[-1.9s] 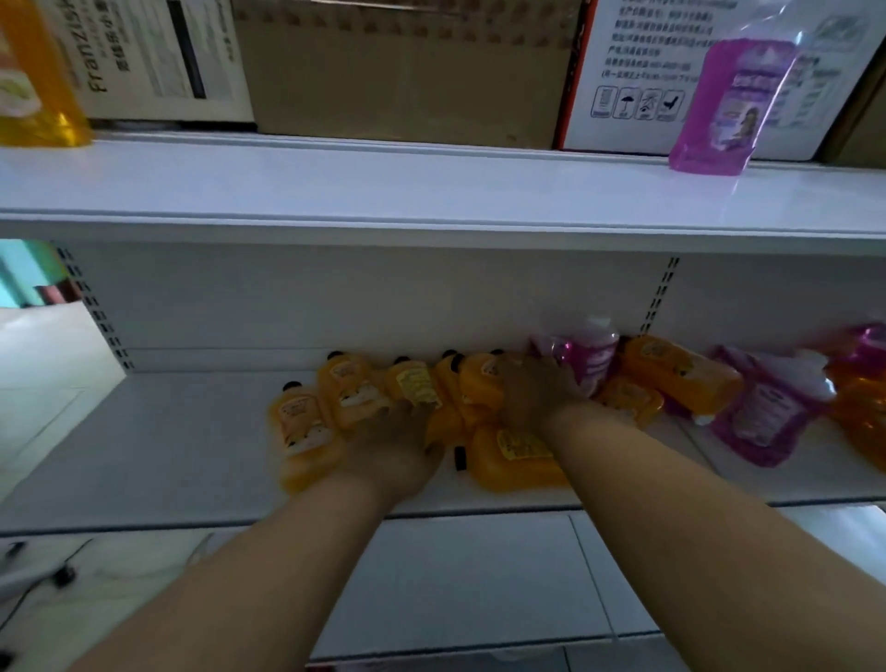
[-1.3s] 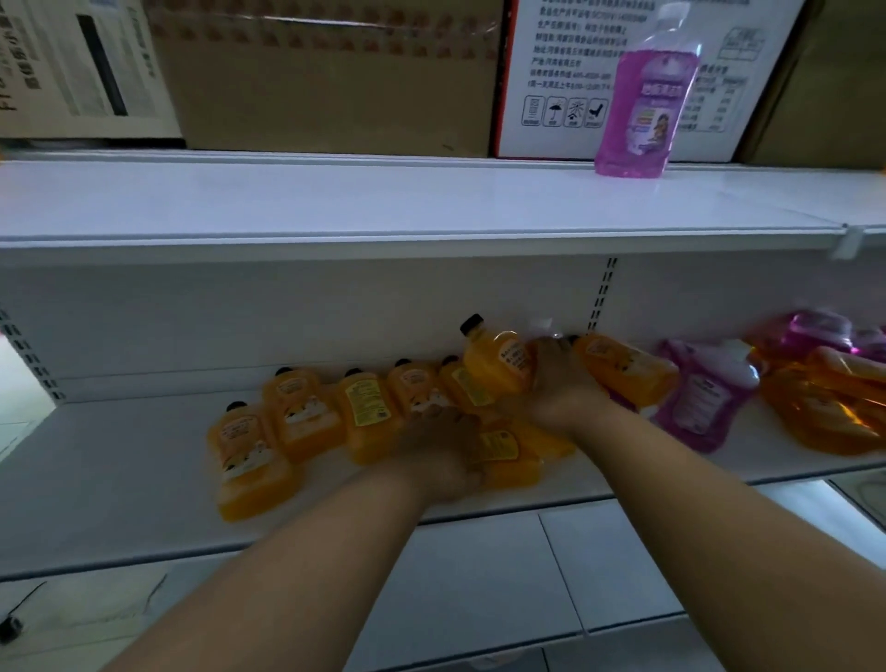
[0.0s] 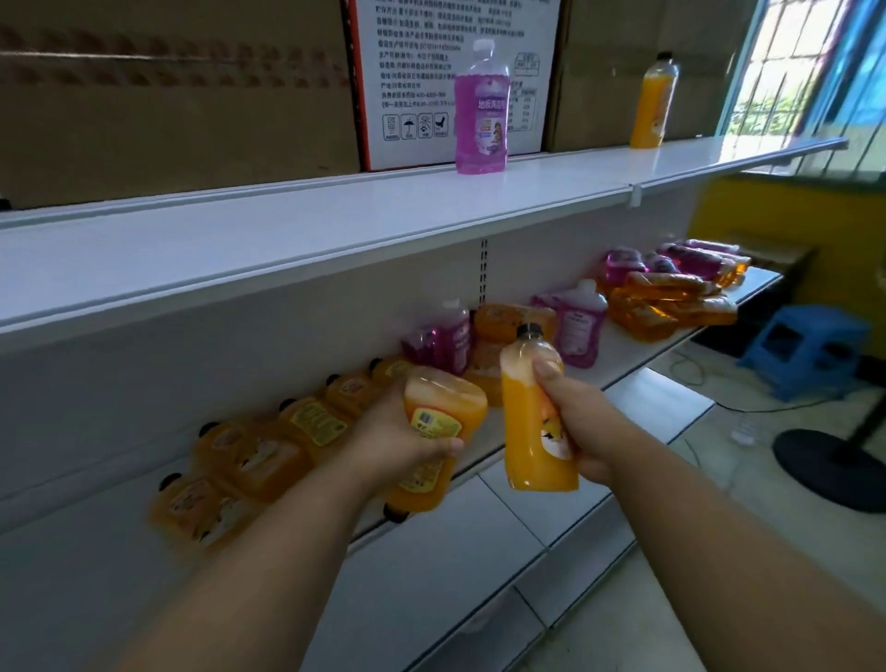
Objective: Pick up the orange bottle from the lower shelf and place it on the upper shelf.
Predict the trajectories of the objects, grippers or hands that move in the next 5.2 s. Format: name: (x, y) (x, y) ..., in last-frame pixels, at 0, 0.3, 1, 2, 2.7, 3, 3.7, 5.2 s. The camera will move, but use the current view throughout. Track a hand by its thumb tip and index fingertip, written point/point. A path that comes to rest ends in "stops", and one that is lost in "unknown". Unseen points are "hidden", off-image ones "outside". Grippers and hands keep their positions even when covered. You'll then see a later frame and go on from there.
orange bottle with black cap: (537, 413) (641, 424) outside outside (854, 94) (794, 90) (738, 104) (717, 107)
orange bottle with black cap: (435, 439) (535, 424) (798, 368) outside (807, 80) (748, 85) (687, 113) (660, 109)
left hand: (462, 446)/(436, 391) (563, 446)/(531, 375) (831, 365)/(797, 317) outside (844, 55)/(791, 72) (778, 73)/(746, 55) (712, 98)/(696, 61) (684, 96)/(689, 44)
right hand: (534, 364)/(519, 381) (645, 381)/(624, 392) outside outside (885, 63)/(851, 74) (816, 67)/(786, 72) (740, 97)/(733, 76) (720, 105)/(720, 73)

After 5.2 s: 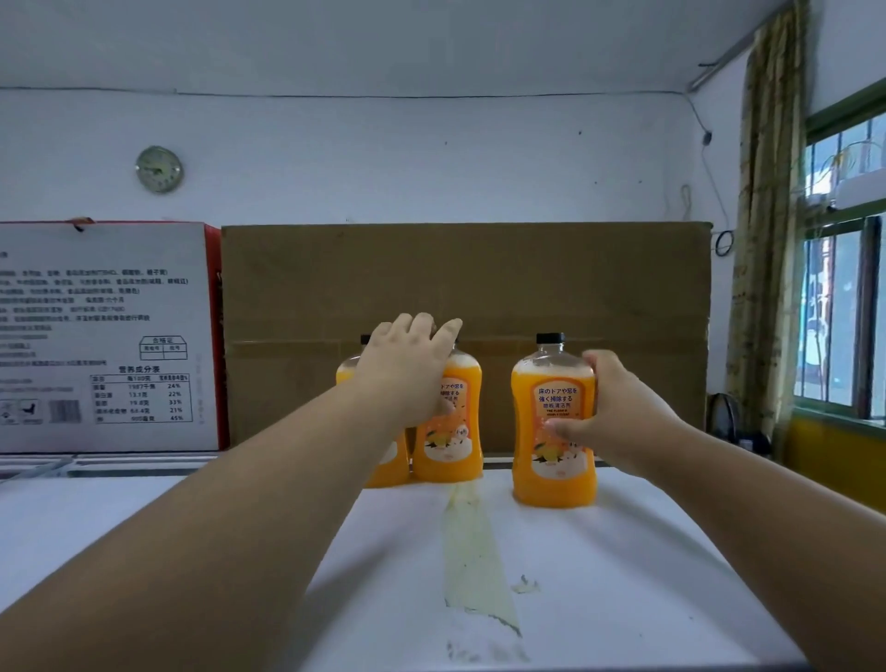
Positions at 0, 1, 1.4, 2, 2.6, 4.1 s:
orange bottle with black cap: (554, 424) (523, 410) (516, 410) (515, 408) (489, 414) (519, 414)
left hand: (454, 397)/(454, 315) (481, 551)/(435, 504) (482, 554)/(435, 508) (477, 548)/(439, 505) (372, 569)/(366, 513) (476, 529)/(459, 495)
right hand: (540, 423)/(574, 357) (512, 413)/(504, 342) (506, 414)/(497, 339) (510, 405)/(520, 323) (438, 429)/(463, 357) (509, 383)/(528, 343)

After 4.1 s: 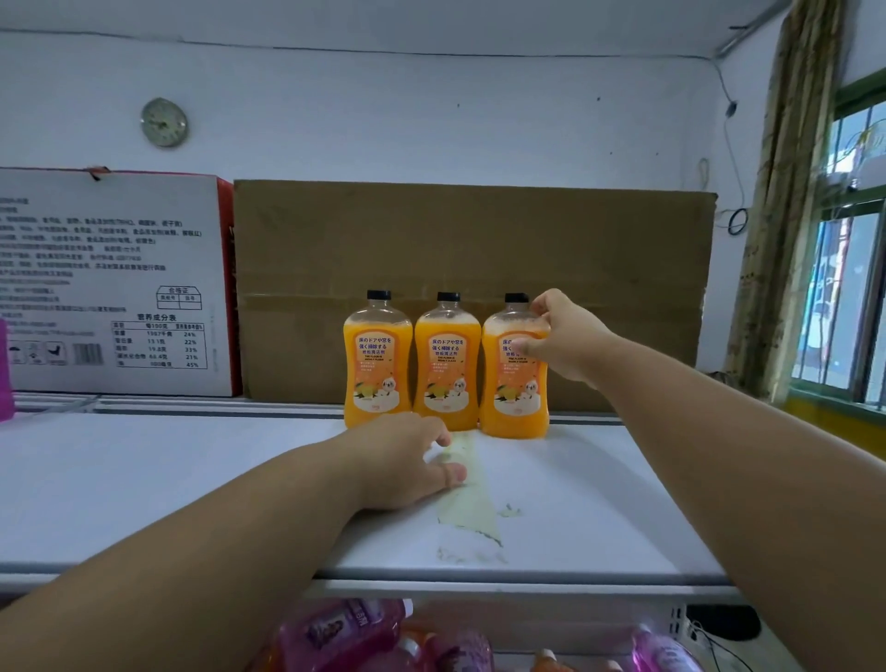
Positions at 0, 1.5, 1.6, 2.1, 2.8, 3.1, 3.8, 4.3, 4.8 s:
left hand: (468, 467)/(455, 440) outside outside outside outside outside outside outside outside
right hand: (507, 342)/(528, 305) outside outside outside outside outside outside outside unknown

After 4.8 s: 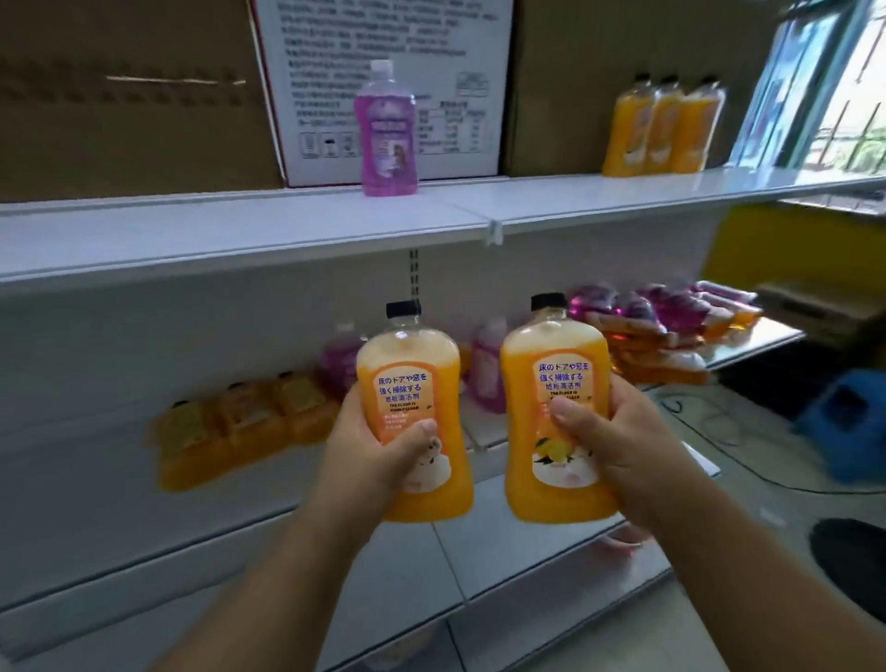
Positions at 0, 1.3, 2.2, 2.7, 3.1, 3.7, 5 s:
orange bottle with black cap: (413, 420) (881, 88) (765, 132) (750, 134) (741, 132) (721, 132) (715, 131)
orange bottle with black cap: (559, 416) outside (836, 120) (820, 127) (814, 129) (821, 127) (782, 123)
left hand: (440, 430)/(406, 388) outside/(864, 68) (791, 129)/(765, 112) (771, 126)/(757, 72) (752, 126)/(771, 62) (736, 123)/(743, 72) (799, 173)/(757, 170)
right hand: (556, 408)/(544, 376) outside (839, 109)/(818, 106) (819, 117)/(798, 113) (810, 122)/(792, 115) (819, 120)/(794, 113) (758, 130)/(776, 68)

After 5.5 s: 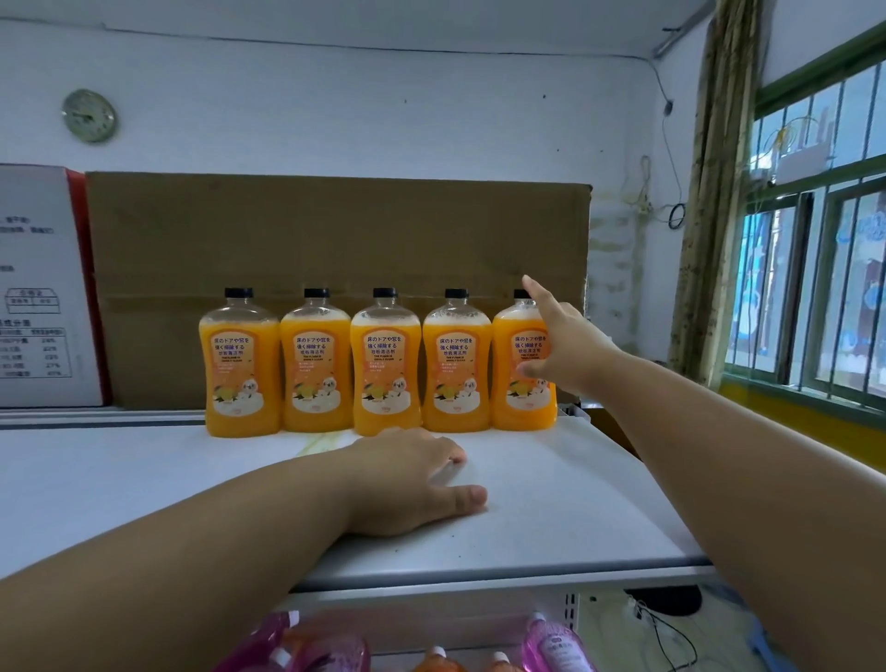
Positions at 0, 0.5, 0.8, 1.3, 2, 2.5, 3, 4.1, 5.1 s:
left hand: (490, 492)/(472, 454) (472, 475)/(457, 431) (359, 476)/(355, 425) outside outside outside outside outside outside
right hand: (516, 367)/(527, 274) (495, 377)/(518, 285) (373, 416)/(399, 306) outside unknown

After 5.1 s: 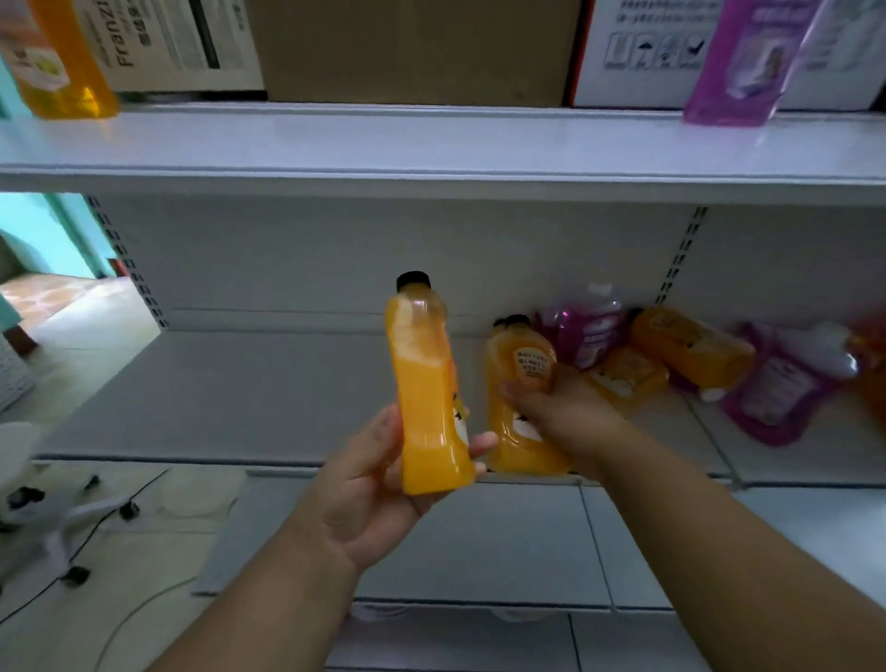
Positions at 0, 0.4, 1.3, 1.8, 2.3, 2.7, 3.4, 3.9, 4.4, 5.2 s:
orange bottle with black cap: (428, 388) (819, 484) outside outside outside outside outside outside stops
orange bottle with black cap: (525, 399) outside outside outside outside outside outside outside outside outside
left hand: (409, 415)/(453, 399) outside/(837, 466) outside outside outside outside outside outside outside outside
right hand: (496, 381)/(512, 372) outside outside outside outside outside outside outside outside outside

